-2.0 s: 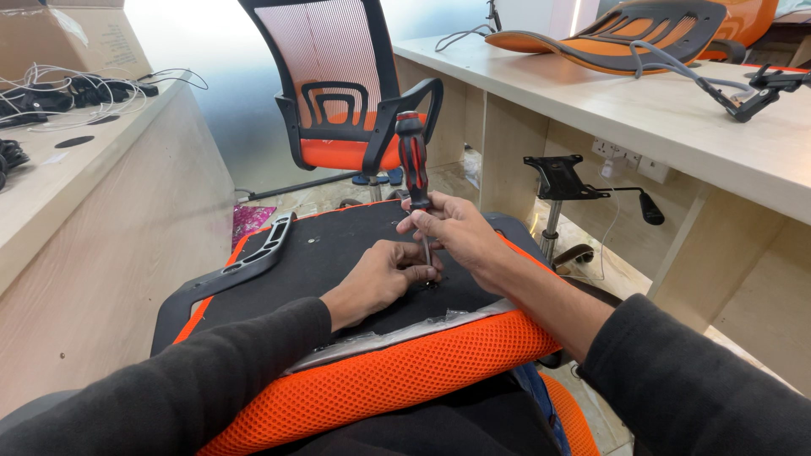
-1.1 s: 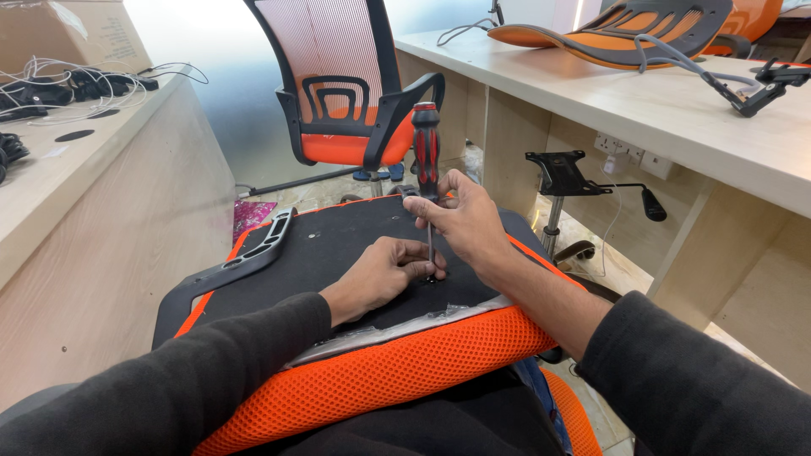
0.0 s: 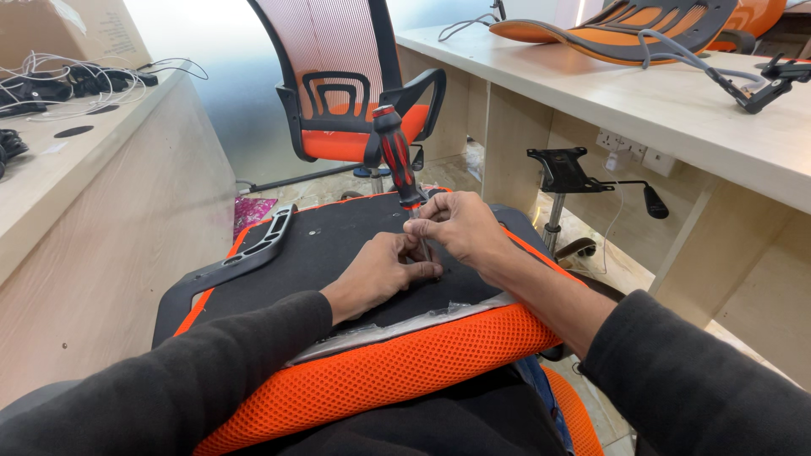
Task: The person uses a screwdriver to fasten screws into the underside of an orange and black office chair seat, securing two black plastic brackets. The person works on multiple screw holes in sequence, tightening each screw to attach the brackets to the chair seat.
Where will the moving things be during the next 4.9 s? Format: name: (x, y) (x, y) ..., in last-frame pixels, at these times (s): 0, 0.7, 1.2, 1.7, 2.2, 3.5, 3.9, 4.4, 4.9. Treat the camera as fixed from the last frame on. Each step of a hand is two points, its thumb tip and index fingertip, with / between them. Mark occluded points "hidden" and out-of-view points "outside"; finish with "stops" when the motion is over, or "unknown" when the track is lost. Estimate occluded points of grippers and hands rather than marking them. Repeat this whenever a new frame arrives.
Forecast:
right hand: (409, 227)/(416, 229) (404, 202)/(426, 195) (399, 206)/(422, 197) (403, 199)/(425, 195) (407, 197)/(407, 195) (407, 195)/(399, 192) (401, 204)/(416, 201) (398, 204)/(420, 200) (405, 204)/(408, 200)

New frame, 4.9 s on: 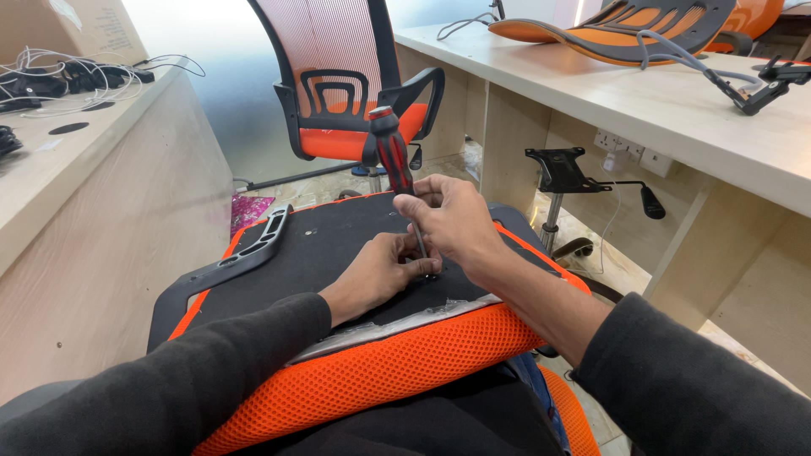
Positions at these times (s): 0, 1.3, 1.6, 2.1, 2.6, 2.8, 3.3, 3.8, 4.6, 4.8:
red and black screwdriver: (402, 186) (400, 188) (399, 187) (445, 172) (393, 216) (395, 210) (400, 191) (411, 188) (416, 183) (426, 186)
small metal screw: (430, 277) (428, 278) (426, 278) (427, 277) (427, 277) (427, 277) (427, 277) (427, 277) (434, 275) (448, 280)
left hand: (434, 265)/(434, 269) (437, 268)/(433, 270) (436, 266)/(433, 268) (432, 257)/(433, 249) (426, 254)/(428, 256) (428, 243)/(430, 238) (412, 219)/(420, 211) (406, 239)/(414, 215) (431, 262)/(435, 252) (450, 257)/(454, 259)
right hand: (403, 203)/(407, 199) (389, 209)/(400, 205) (393, 210)/(398, 199) (430, 178)/(429, 188) (407, 228)/(392, 224) (406, 231)/(390, 217) (410, 233)/(408, 217) (400, 188)/(398, 188) (412, 188)/(404, 187) (419, 188)/(411, 189)

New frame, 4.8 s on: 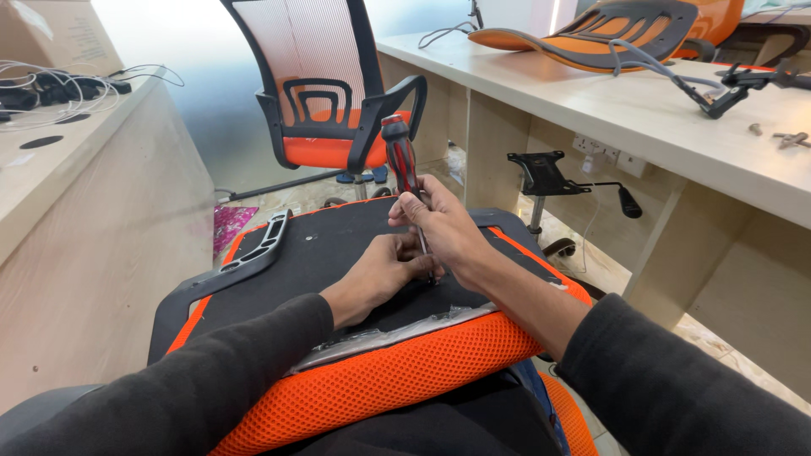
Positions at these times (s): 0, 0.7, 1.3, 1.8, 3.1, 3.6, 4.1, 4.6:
red and black screwdriver: (409, 190) (469, 204) (490, 220) (483, 228) (467, 219) (390, 162) (317, 195) (271, 206)
small metal screw: (433, 281) (497, 289) (545, 299) hidden (443, 284) stops
small metal screw: hidden hidden hidden hidden hidden (440, 221) (372, 279) (321, 306)
left hand: (435, 259)/(439, 261) (494, 264)/(499, 271) (528, 277)/(532, 284) (526, 280)/(531, 288) (509, 262)/(515, 273) (425, 199)/(436, 215) (351, 226)/(364, 240) (311, 240)/(324, 256)
right hand: (402, 193)/(395, 193) (709, 135)/(719, 117) (763, 157)/(788, 132) (769, 151)/(796, 122) (742, 80)/(732, 78) (441, 215)/(433, 217) (368, 293)/(367, 289) (324, 320)/(325, 315)

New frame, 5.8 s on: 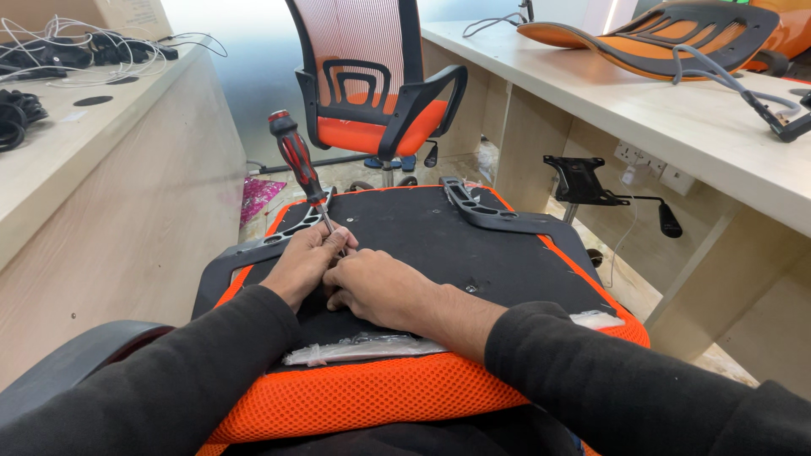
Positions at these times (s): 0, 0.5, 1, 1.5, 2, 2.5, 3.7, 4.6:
red and black screwdriver: (312, 187) (310, 184) (314, 183) (301, 182) (307, 179) (317, 177) (167, 133) (283, 202)
left hand: (345, 230)/(352, 246) (344, 231)/(348, 238) (345, 232)/(346, 238) (337, 224)/(339, 227) (342, 220)/(344, 223) (346, 221)/(348, 225) (233, 169)/(244, 177) (315, 240)/(320, 251)
right hand: (337, 304)/(336, 299) (332, 300)/(329, 294) (336, 304)/(324, 299) (330, 305)/(334, 295) (329, 301)/(330, 297) (321, 309)/(346, 295) (334, 285)/(339, 285) (335, 300)/(356, 293)

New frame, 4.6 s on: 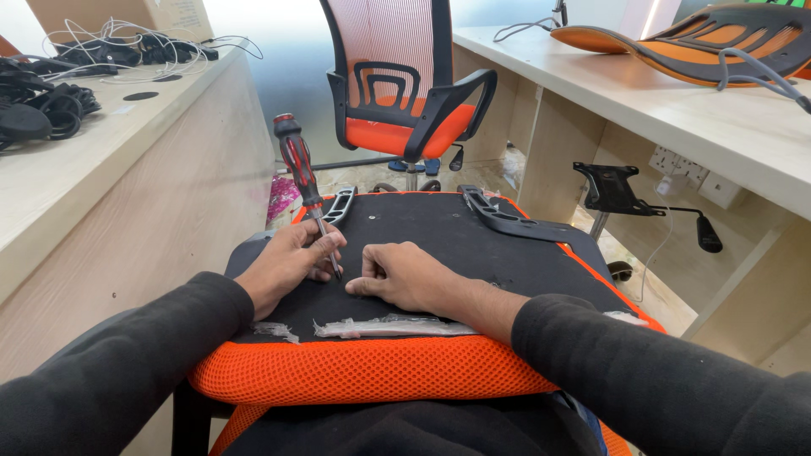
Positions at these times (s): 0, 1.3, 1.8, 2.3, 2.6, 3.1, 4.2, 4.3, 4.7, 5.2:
red and black screwdriver: (309, 195) (333, 193) (330, 191) (355, 176) (370, 170) (349, 191) (331, 192) stops
left hand: (338, 234)/(341, 245) (345, 245)/(348, 240) (344, 245)/(347, 241) (353, 254)/(361, 246) (361, 293)/(365, 281) (360, 294)/(360, 278) (358, 272)/(365, 272) (357, 272)/(366, 273) (355, 268)/(360, 271) (355, 275)/(360, 275)
right hand: (354, 293)/(375, 288) (351, 296)/(366, 286) (347, 254)/(355, 248) (338, 190)/(337, 210) (351, 182)/(345, 200) (334, 205)/(331, 217) (343, 225)/(329, 225) (344, 228)/(335, 226) (339, 231)/(329, 227) (336, 235)/(337, 228)

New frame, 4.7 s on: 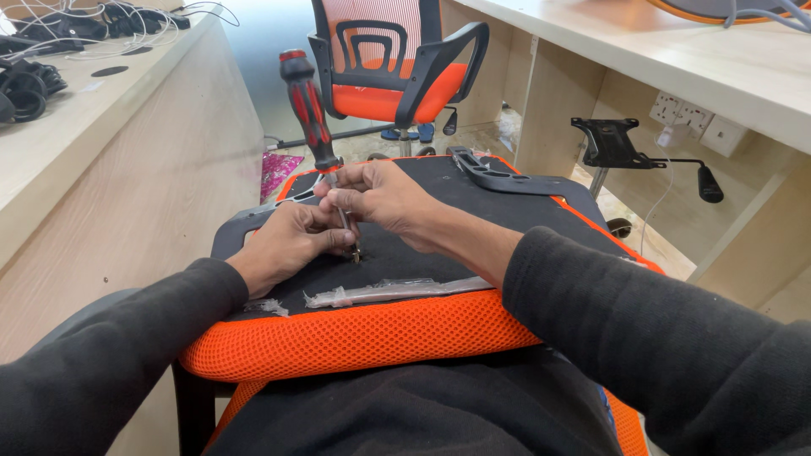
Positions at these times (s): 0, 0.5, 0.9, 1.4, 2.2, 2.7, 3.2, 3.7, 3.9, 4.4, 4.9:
left hand: (350, 236)/(356, 238) (350, 243)/(355, 243) (355, 249)/(358, 245) stops
right hand: (330, 198)/(319, 194) (327, 201)/(329, 194) (328, 204)/(337, 200) (330, 206)/(335, 200) (334, 202)/(330, 199) (337, 201)/(332, 205) (332, 199)/(335, 201) (331, 206)/(336, 210) (326, 204)/(340, 206) stops

